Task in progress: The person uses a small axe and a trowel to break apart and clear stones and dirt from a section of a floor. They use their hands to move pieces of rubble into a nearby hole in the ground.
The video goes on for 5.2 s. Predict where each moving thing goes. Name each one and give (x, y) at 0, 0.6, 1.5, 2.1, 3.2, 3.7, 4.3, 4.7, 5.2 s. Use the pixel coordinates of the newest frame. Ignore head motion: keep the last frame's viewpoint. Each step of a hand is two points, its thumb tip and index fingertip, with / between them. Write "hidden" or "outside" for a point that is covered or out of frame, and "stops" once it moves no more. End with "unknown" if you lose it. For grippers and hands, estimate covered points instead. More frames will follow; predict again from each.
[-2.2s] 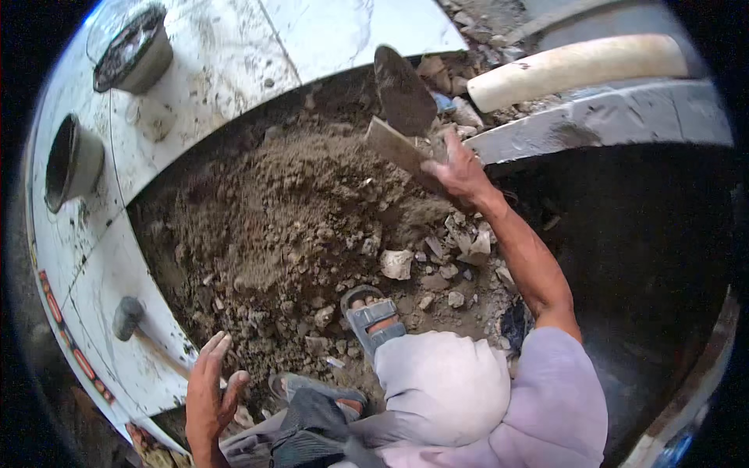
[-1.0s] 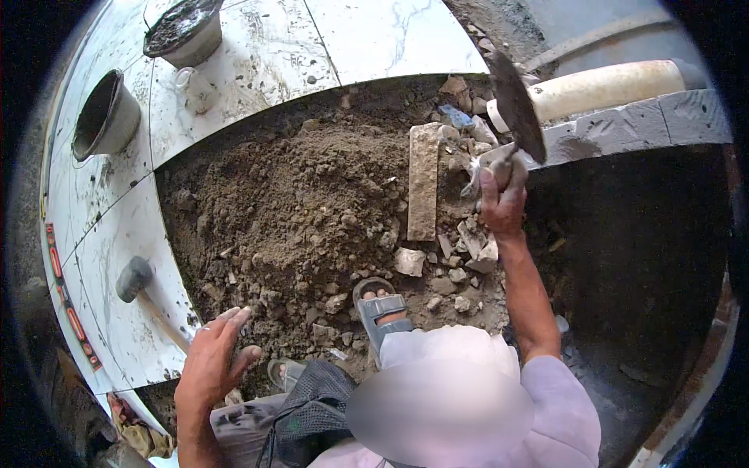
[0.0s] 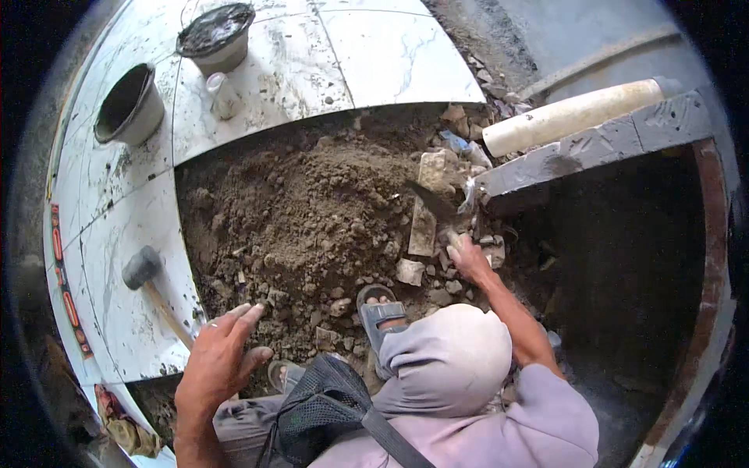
pointed trowel with wooden handle: (442, 215) (465, 174) (271, 234) hidden (306, 321) (316, 322) stops
small axe with wooden handle: hidden hidden hidden hidden hidden (189, 309) (442, 244) (451, 178) (441, 172)
left hand: (263, 354)/(256, 307) (265, 355)/(258, 308) (226, 446)/(212, 437) outside outside (250, 407)/(249, 400) (416, 295)/(408, 274) (413, 296)/(411, 269) (409, 297)/(408, 271)
right hand: (448, 245)/(454, 232) (458, 210)/(467, 203) (310, 241)/(300, 229) (303, 179)/(291, 167) (335, 330)/(328, 317) (280, 386)/(237, 328) (454, 264)/(457, 252) (453, 210)/(461, 203) (441, 188)/(445, 179)

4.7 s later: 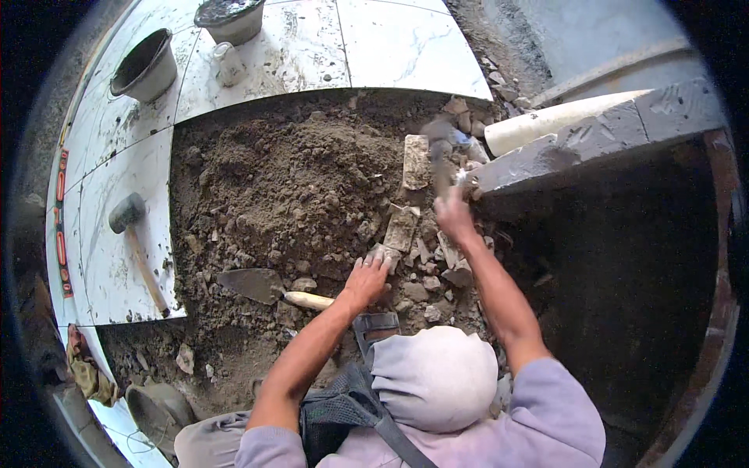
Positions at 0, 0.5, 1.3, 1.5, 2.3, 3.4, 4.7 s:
small axe with wooden handle: (441, 166) (432, 160) (425, 201) (453, 178) (423, 253) (517, 129) (467, 147)
left hand: (388, 287)/(389, 258) (383, 287)/(386, 259) (382, 292)/(383, 260) (381, 290)/(381, 262) (364, 275)/(363, 270) (341, 267)/(340, 263) (355, 277)/(345, 274)
right hand: (440, 200)/(450, 195) (430, 176)/(437, 169) (430, 229)/(438, 216) (449, 202)/(460, 198) (430, 285)/(439, 272) (496, 168)/(511, 162) (452, 169)/(460, 167)

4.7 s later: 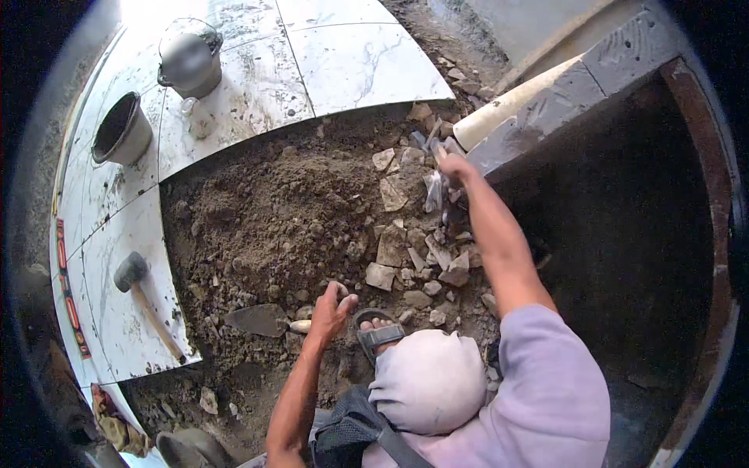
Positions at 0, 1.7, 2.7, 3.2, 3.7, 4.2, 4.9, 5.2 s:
small axe with wooden handle: (438, 150) (429, 181) (477, 246) (476, 266) (493, 263) (515, 259) (541, 245) (467, 285)
left hand: (353, 297)/(343, 296) (362, 298)/(357, 293) (354, 301)/(348, 293) (299, 345)/(294, 338) (345, 373)/(347, 366) (320, 382)/(319, 371) (297, 445)/(293, 409) (293, 440)/(293, 403)
right hand: (427, 174)/(436, 170) (430, 207)/(435, 209) (467, 288)/(471, 288) (458, 297)/(464, 296) (447, 401)/(448, 393) (503, 296)/(506, 287) (519, 289)/(517, 291) (470, 309)/(473, 310)

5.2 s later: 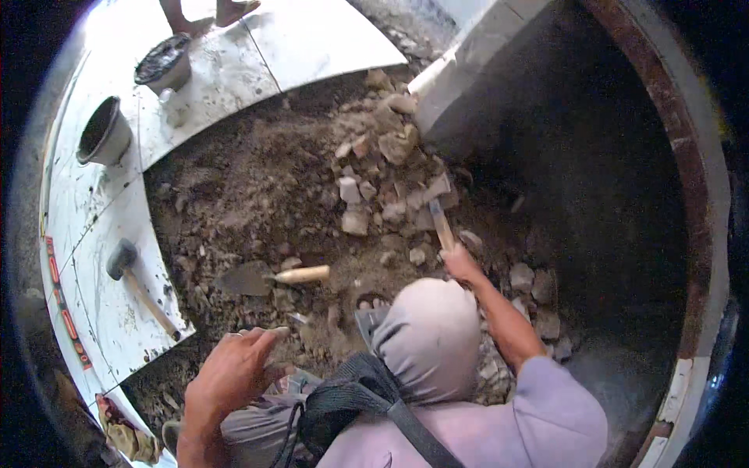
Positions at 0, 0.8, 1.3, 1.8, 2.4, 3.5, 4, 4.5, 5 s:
small axe with wooden handle: (440, 220) (421, 192) (449, 181) (420, 215) (409, 233) (424, 227) (374, 202) (384, 201) (411, 108)
left hand: (285, 375)/(281, 331) (282, 372)/(275, 327) (289, 379)/(283, 334) (294, 379)/(289, 337) (294, 388)/(289, 345) (284, 396)/(288, 360) (294, 392)/(296, 359) (290, 391)/(291, 356) (290, 389)/(288, 351)
right hand: (446, 242)/(450, 244) (438, 226)/(443, 218) (431, 229)/(437, 219) (416, 252)/(422, 249) (424, 267)/(433, 261) (414, 267)/(419, 267) (391, 234)/(395, 228) (400, 218)/(408, 219) (412, 122)/(425, 120)

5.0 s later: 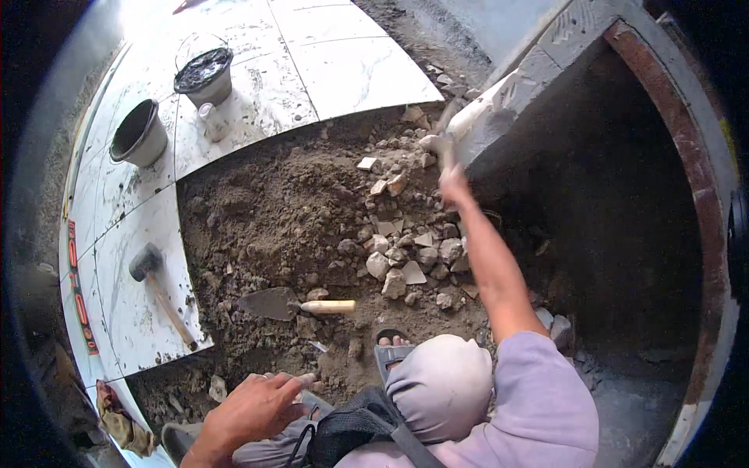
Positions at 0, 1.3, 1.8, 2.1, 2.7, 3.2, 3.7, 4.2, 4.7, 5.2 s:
small axe with wooden handle: (447, 150) (548, 46) (439, 205) (452, 214) (442, 173) (436, 168) (611, 68) (539, 58) (438, 171) (469, 132)
left hand: (307, 416)/(309, 380) (309, 399)/(309, 366) (311, 404)/(313, 368) (314, 401)/(318, 367) (311, 399)/(314, 366) (312, 398)/(315, 360) (309, 393)/(312, 357) (305, 393)/(306, 358) (308, 400)/(310, 366) (308, 400)/(310, 364)
right hand: (447, 164)/(459, 163) (517, 87)/(522, 90) (440, 243)/(444, 245) (453, 245)/(457, 246) (442, 200)/(442, 205) (448, 164)/(450, 171) (521, 85)/(518, 90) (500, 110)/(503, 108) (436, 210)/(436, 210) (447, 157)/(459, 147)

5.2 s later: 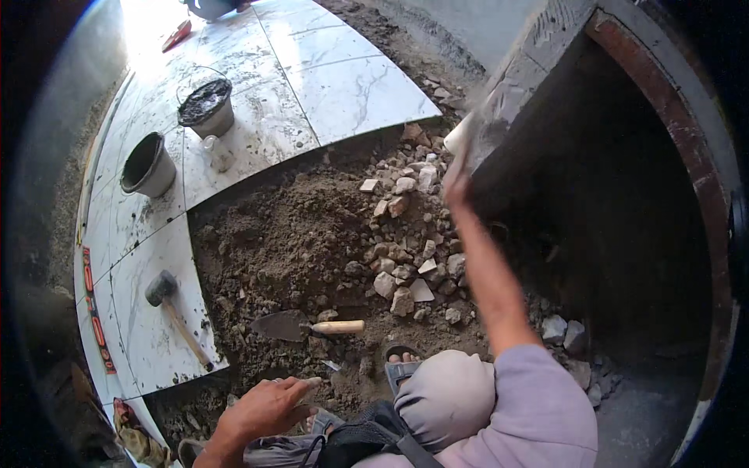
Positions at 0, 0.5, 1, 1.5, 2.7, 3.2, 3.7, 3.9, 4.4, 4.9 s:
small axe with wooden handle: (466, 146) (580, 59) (469, 137) (432, 229) (421, 255) (488, 166) (509, 67) (415, 111) (444, 181) (418, 211)
right hand: (446, 174)/(457, 162) (508, 106)/(509, 104) (465, 193)/(466, 194) (437, 270)/(438, 274) (423, 291)/(423, 291) (430, 209)/(434, 190) (448, 148)/(450, 143) (394, 164)/(401, 154) (442, 241)/(451, 227) (428, 262)/(432, 254)

